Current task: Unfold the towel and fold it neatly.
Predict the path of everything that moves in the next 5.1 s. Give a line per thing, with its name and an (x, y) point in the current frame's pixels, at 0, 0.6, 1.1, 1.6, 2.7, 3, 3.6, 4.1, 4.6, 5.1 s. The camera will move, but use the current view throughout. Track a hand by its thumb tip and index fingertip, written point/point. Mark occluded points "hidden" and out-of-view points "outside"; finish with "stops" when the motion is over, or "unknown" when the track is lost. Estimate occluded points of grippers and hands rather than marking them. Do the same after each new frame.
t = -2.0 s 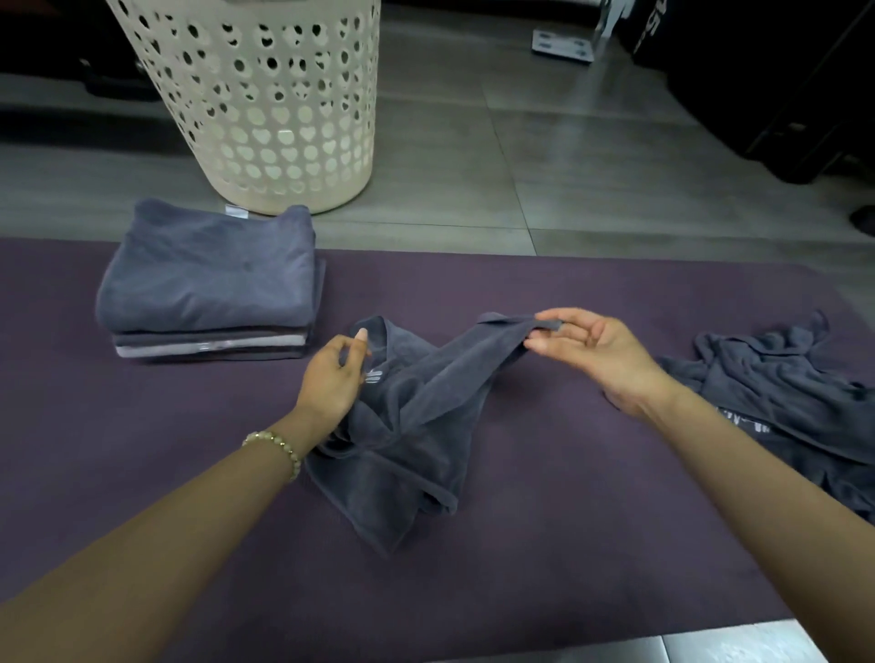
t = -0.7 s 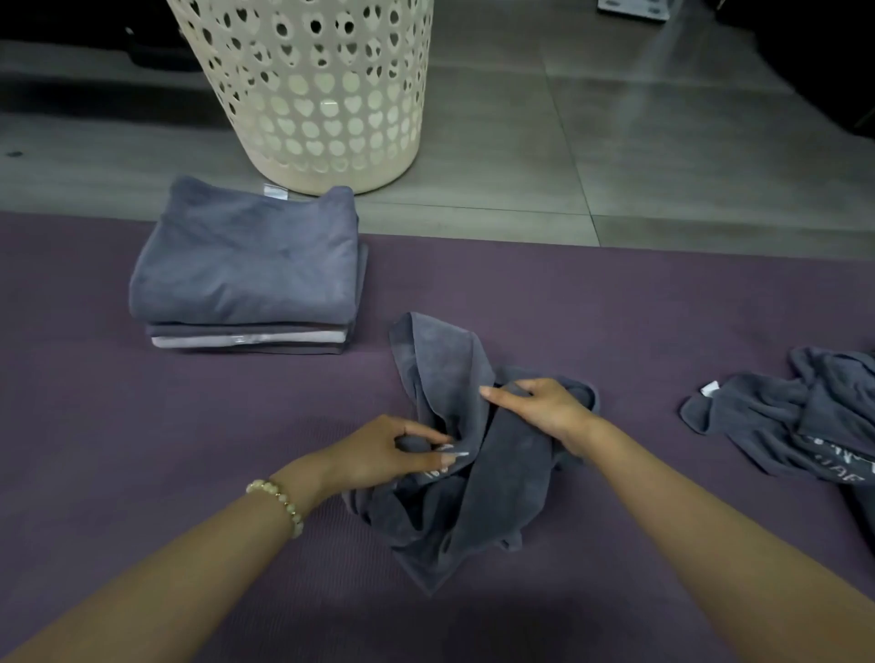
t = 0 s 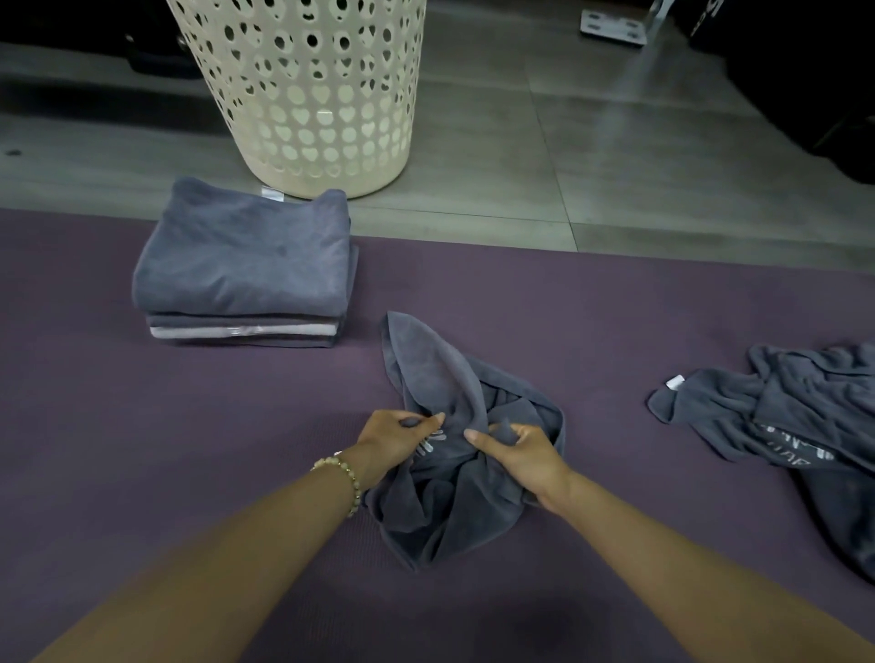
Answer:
gray towel with white logo: (458, 444) (463, 455) (458, 442) (453, 428) (479, 419) (475, 427) (698, 45) (615, 119) outside (551, 418)
left hand: (448, 413)/(442, 429) (449, 412)/(426, 431) (408, 306)/(404, 322) (479, 348)/(480, 351) (509, 257)/(524, 291) (528, 277)/(525, 326) outside outside outside (485, 210)/(467, 228)
right hand: (465, 431)/(472, 447) (488, 455)/(489, 462) (511, 419)/(520, 430) (500, 316)/(518, 338) (515, 267)/(507, 262) (520, 293)/(521, 294) outside outside unknown

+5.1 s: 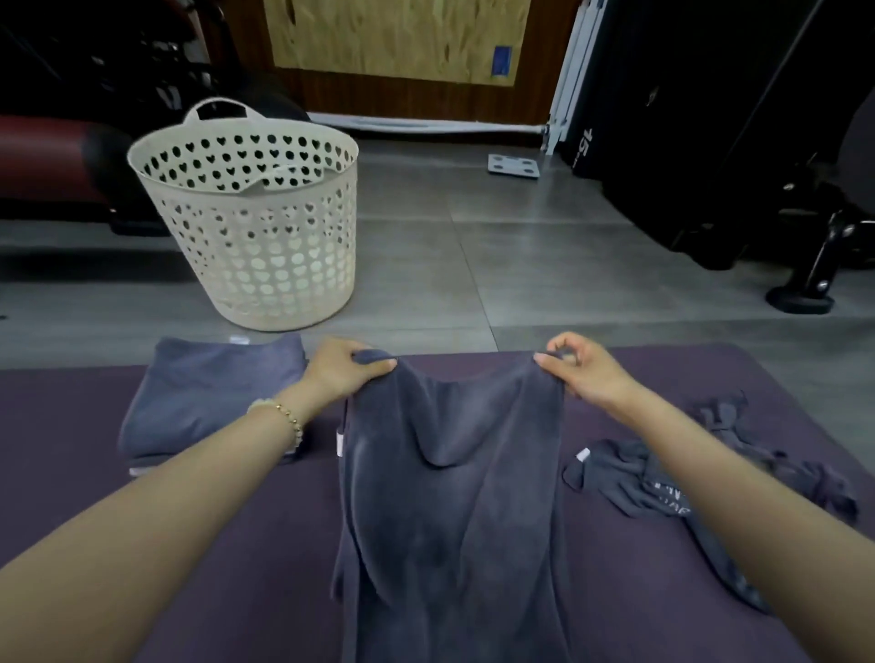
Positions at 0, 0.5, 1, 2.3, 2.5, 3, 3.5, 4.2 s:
gray towel with white logo: (454, 506) (454, 527) (451, 523) (451, 536) (449, 533) (446, 538) (441, 536) (438, 534)
left hand: (394, 360)/(384, 371) (398, 407)/(373, 372) (383, 572)/(364, 557) (360, 622)/(366, 612) (332, 592)/(333, 602) (327, 590)/(342, 597) (351, 563)/(363, 555) (312, 595)/(305, 615)
right hand: (535, 356)/(550, 358) (529, 395)/(538, 383) (546, 580)/(552, 565) (447, 619)/(438, 605) (449, 617)/(437, 606) (444, 628)/(434, 609) (359, 576)/(373, 591) (476, 556)/(477, 551)

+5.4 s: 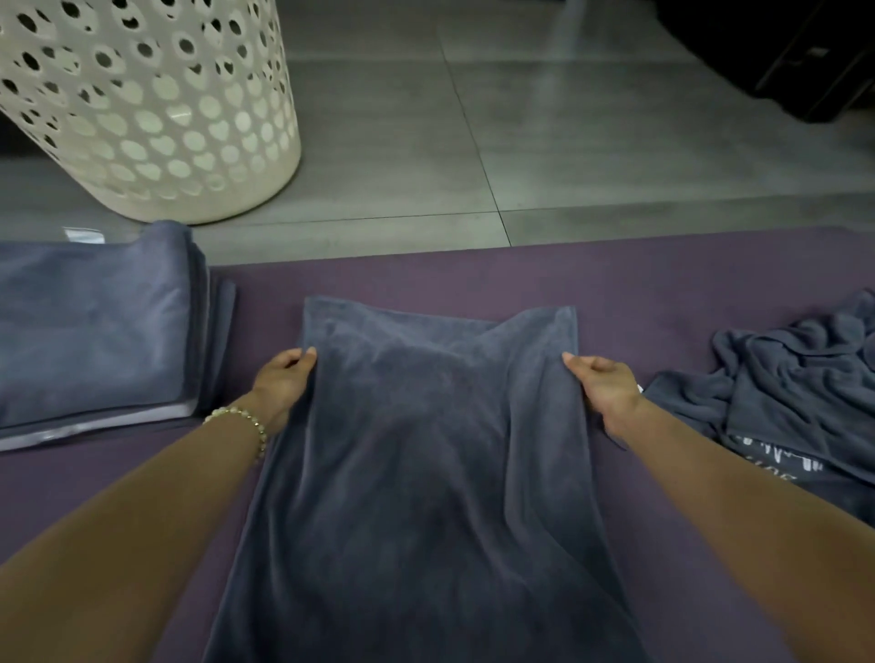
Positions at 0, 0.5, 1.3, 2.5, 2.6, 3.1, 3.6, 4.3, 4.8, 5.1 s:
gray towel with white logo: (435, 485) (441, 496) (435, 537) (430, 581) (434, 585) (434, 426) (443, 420) (420, 585) (421, 591) (427, 578)
left hand: (314, 348)/(313, 354) (323, 376)/(316, 377) (268, 612)/(226, 611) (258, 659)/outside (241, 624)/(247, 648) (252, 432)/(245, 432) (303, 445)/(279, 444) outside/(185, 657) (231, 551)/(212, 589) (205, 447)/(218, 468)
right hand: (567, 353)/(566, 363) (572, 427)/(577, 439) outside/(639, 654) outside outside (586, 467)/(582, 463) (564, 450)/(583, 462) (583, 653)/(600, 619) (596, 511)/(598, 533) (617, 461)/(604, 467)

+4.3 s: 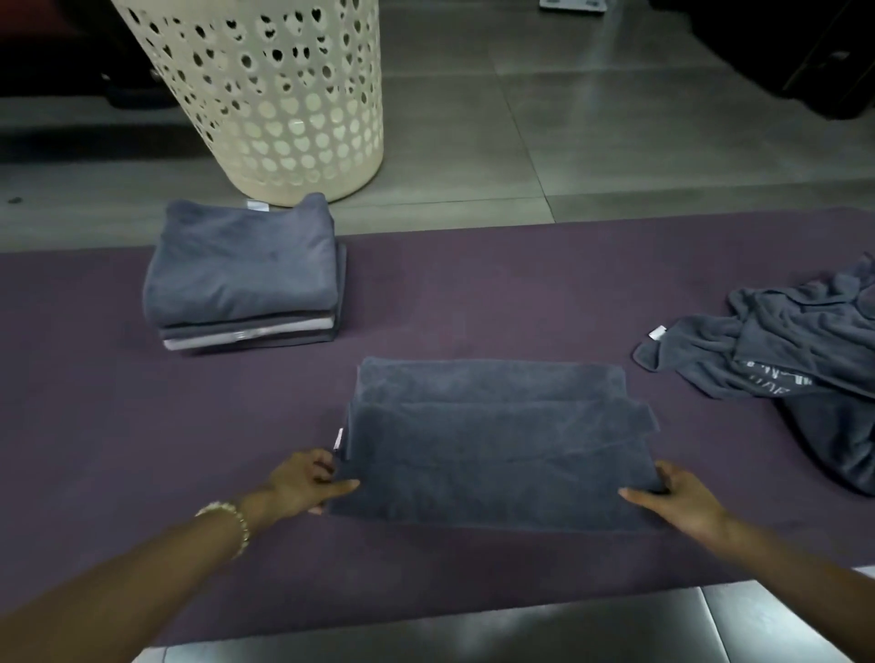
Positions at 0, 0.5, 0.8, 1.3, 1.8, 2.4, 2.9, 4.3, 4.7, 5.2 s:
gray towel with white logo: (495, 444) (500, 447) (503, 446) (501, 454) (498, 451) (496, 441) (538, 431) (545, 465) (542, 457) (541, 398)
left hand: (356, 485)/(337, 479) (368, 411)/(357, 433) (349, 343)/(356, 359) (372, 360)/(365, 364) (358, 360)/(344, 373) (378, 420)/(361, 428) (532, 387)/(534, 364) (577, 375)/(550, 352) (574, 384)/(535, 360) (610, 353)/(587, 351)
right hand: (614, 496)/(627, 479) (625, 403)/(627, 418) (642, 367)/(632, 376) (608, 371)/(631, 389) (612, 366)/(623, 366) (509, 457)/(501, 403) (593, 409)/(561, 430) (631, 422)/(630, 440) (631, 423)/(631, 442) (626, 403)/(636, 413)

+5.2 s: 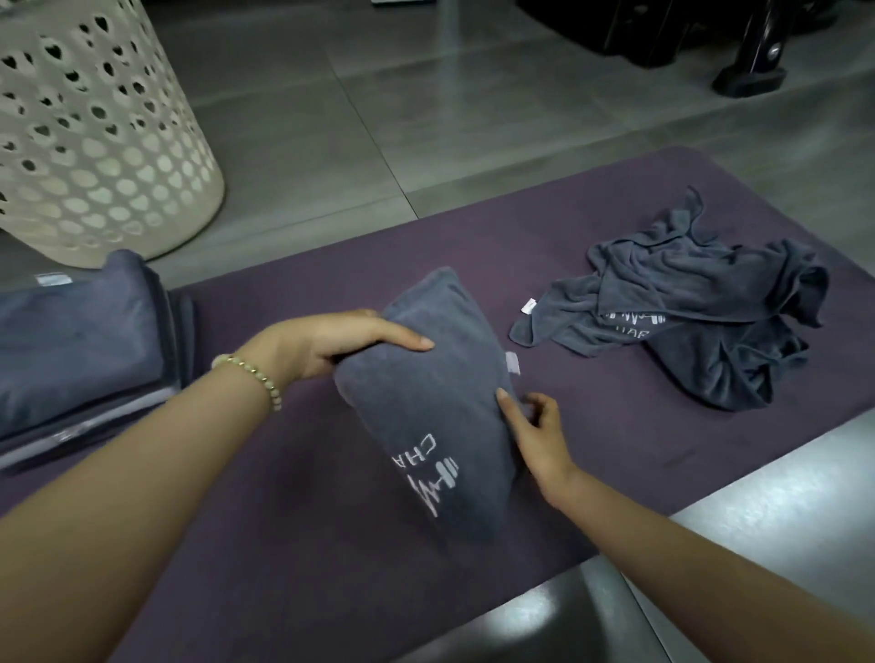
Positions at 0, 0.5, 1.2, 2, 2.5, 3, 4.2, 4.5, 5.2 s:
gray towel with white logo: (437, 401) (286, 370) (78, 303) (86, 337) stops
gray towel with white logo: (677, 280) (677, 280) (677, 280) (677, 280) (677, 280) (677, 280) (404, 375) (297, 451) (283, 462)
left hand: (437, 357)/(430, 356) (139, 350)/(175, 357) outside (50, 393)/(83, 346) (435, 360)/(417, 337) (559, 338)/(537, 319) (372, 349)/(360, 357) (245, 430)/(245, 461) (225, 378)/(271, 410)
right hand: (496, 392)/(514, 397) (314, 381)/(310, 383) (22, 257)/(75, 227) (270, 320)/(252, 277) (595, 359)/(596, 314) (714, 286)/(759, 246) (491, 310)/(497, 321) (405, 375)/(421, 368) (396, 388)/(409, 401)

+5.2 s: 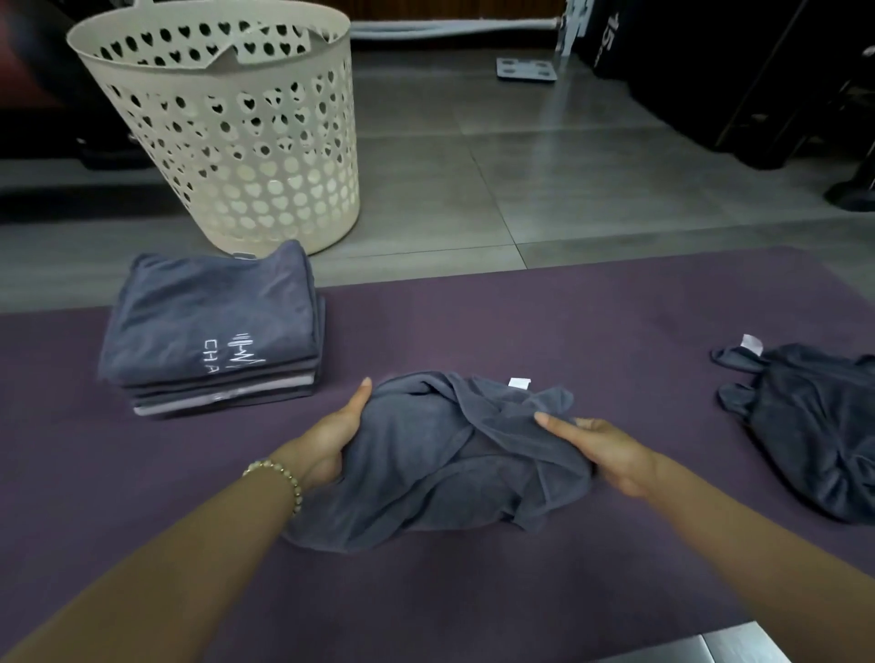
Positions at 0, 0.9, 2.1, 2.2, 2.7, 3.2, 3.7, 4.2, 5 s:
gray towel with white logo: (437, 461) hidden (631, 384) (637, 406) (662, 418) (614, 413) (605, 434) (576, 438) (533, 433)

